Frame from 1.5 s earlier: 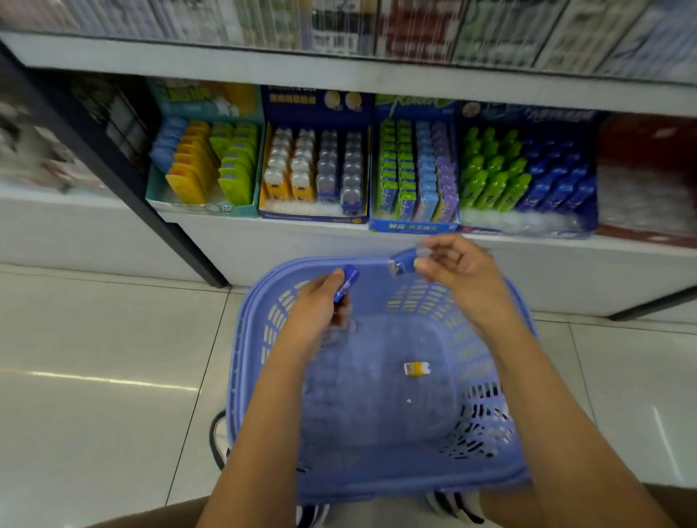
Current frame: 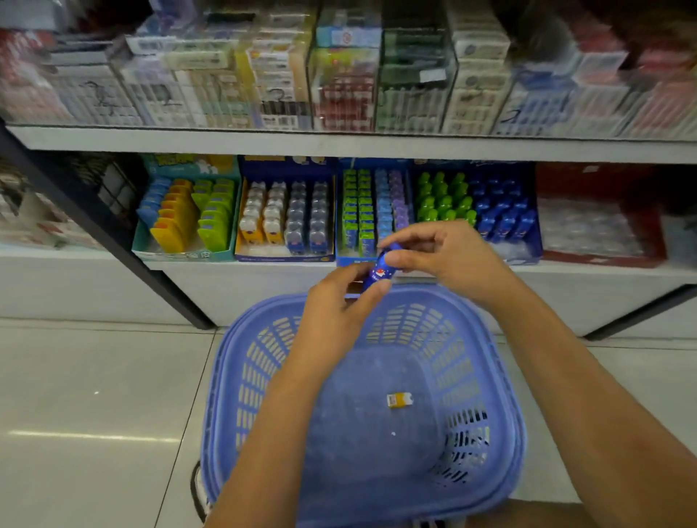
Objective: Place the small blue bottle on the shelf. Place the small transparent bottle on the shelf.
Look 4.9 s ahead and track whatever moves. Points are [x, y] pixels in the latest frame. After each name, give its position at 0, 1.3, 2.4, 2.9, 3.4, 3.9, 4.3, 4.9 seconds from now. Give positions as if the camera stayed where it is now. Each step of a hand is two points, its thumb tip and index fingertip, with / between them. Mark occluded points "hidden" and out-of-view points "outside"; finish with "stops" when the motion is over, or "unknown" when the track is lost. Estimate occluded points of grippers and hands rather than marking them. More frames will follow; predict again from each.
small blue bottle: [381, 268] [488, 242] stops
small transparent bottle: hidden hidden hidden [377, 334] [470, 288] [569, 188] [552, 194] [551, 193]
small transparent bottle: hidden hidden hidden [343, 344] [447, 249] [522, 243] [526, 244] [636, 198]
left hand: [387, 282]/[384, 268] [471, 283]/[468, 251] [326, 387]/[321, 390] [345, 355]/[348, 352] [472, 250]/[464, 272] [534, 238]/[518, 259] [517, 227]/[537, 251] [590, 237]/[581, 232]
right hand: [383, 259]/[378, 246] [493, 241]/[489, 225] [316, 369]/[317, 350] [386, 325]/[378, 333] [470, 297]/[477, 281] [572, 190]/[573, 186] [564, 193]/[555, 180] [606, 194]/[613, 185]

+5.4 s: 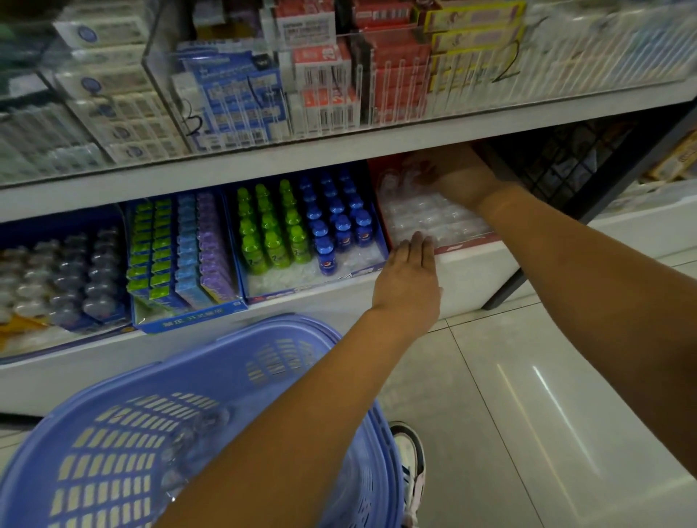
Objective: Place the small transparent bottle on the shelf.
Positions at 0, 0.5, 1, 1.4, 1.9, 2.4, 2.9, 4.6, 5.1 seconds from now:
small transparent bottle: hidden hidden hidden hidden [240, 408] [291, 329] [451, 175] [436, 174] [435, 174]
small transparent bottle: hidden hidden hidden hidden [182, 439] [245, 357] [355, 256] [388, 246] [401, 231]
left hand: [437, 278]/[424, 230] [311, 343]/[310, 358] [175, 463]/[182, 450] [182, 451]/[176, 445] [200, 423]/[215, 433] [290, 355]/[285, 358] [361, 235]/[381, 250] [388, 246]/[394, 241] [421, 242]/[397, 214]
right hand: [420, 176]/[411, 161] [331, 283]/[343, 283] [238, 419]/[232, 399] [222, 427]/[203, 415] [238, 424]/[230, 403] [283, 344]/[283, 307] [451, 177]/[460, 170] [448, 168]/[444, 169] [421, 223]/[410, 211]

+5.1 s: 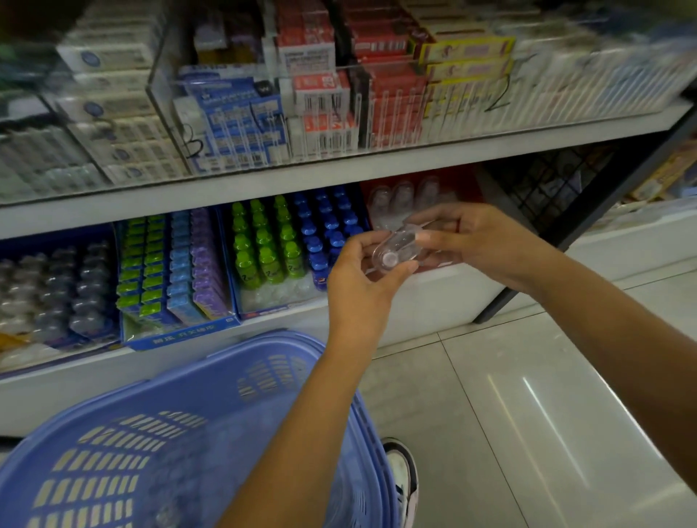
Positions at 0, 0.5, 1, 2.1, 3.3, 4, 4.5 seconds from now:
small transparent bottle: [396, 249] [461, 177] [467, 180] [452, 187] stops
small transparent bottle: hidden hidden hidden hidden [215, 450] [319, 318] [450, 193]
small transparent bottle: hidden hidden hidden hidden hidden [234, 371] [328, 301]
left hand: [416, 260]/[392, 233] [440, 283]/[424, 248] [433, 286]/[426, 246] [345, 342]/[342, 360] [191, 518]/[195, 523] [255, 353]/[266, 338] [340, 289]/[352, 286]
right hand: [416, 242]/[405, 229] [476, 171]/[482, 174] [464, 187]/[477, 170] [385, 248]/[400, 248] [198, 487]/[202, 453] [330, 298]/[302, 293] [452, 193]/[447, 189]

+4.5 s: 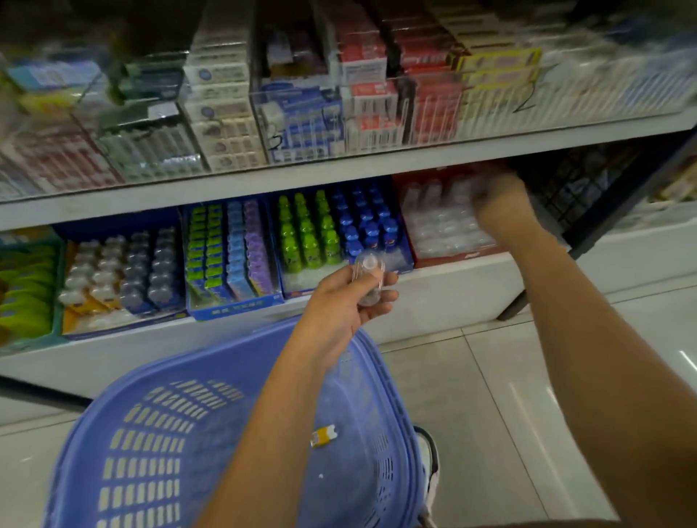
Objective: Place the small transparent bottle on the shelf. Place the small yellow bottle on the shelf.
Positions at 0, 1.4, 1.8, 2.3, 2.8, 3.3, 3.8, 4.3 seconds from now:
small yellow bottle: [323, 435] [323, 435] [323, 435] [323, 435] [323, 435] [280, 418] [165, 349] [66, 311]
small transparent bottle: [477, 189] hidden [441, 205] stops
small transparent bottle: [368, 277] [452, 205] [469, 200] [458, 205] [444, 210] stops
left hand: [377, 270]/[387, 267] [453, 237]/[439, 209] [451, 284]/[450, 238] [407, 289]/[401, 299] [239, 473]/[242, 469] [254, 444]/[261, 419] [191, 353]/[186, 342] [117, 354]/[90, 316]
right hand: [480, 189]/[475, 186] [455, 194]/[464, 190] [462, 192]/[478, 187] [415, 223]/[428, 231] [315, 428]/[317, 402] [277, 420]/[291, 432] [181, 340]/[179, 328] [77, 303]/[79, 290]

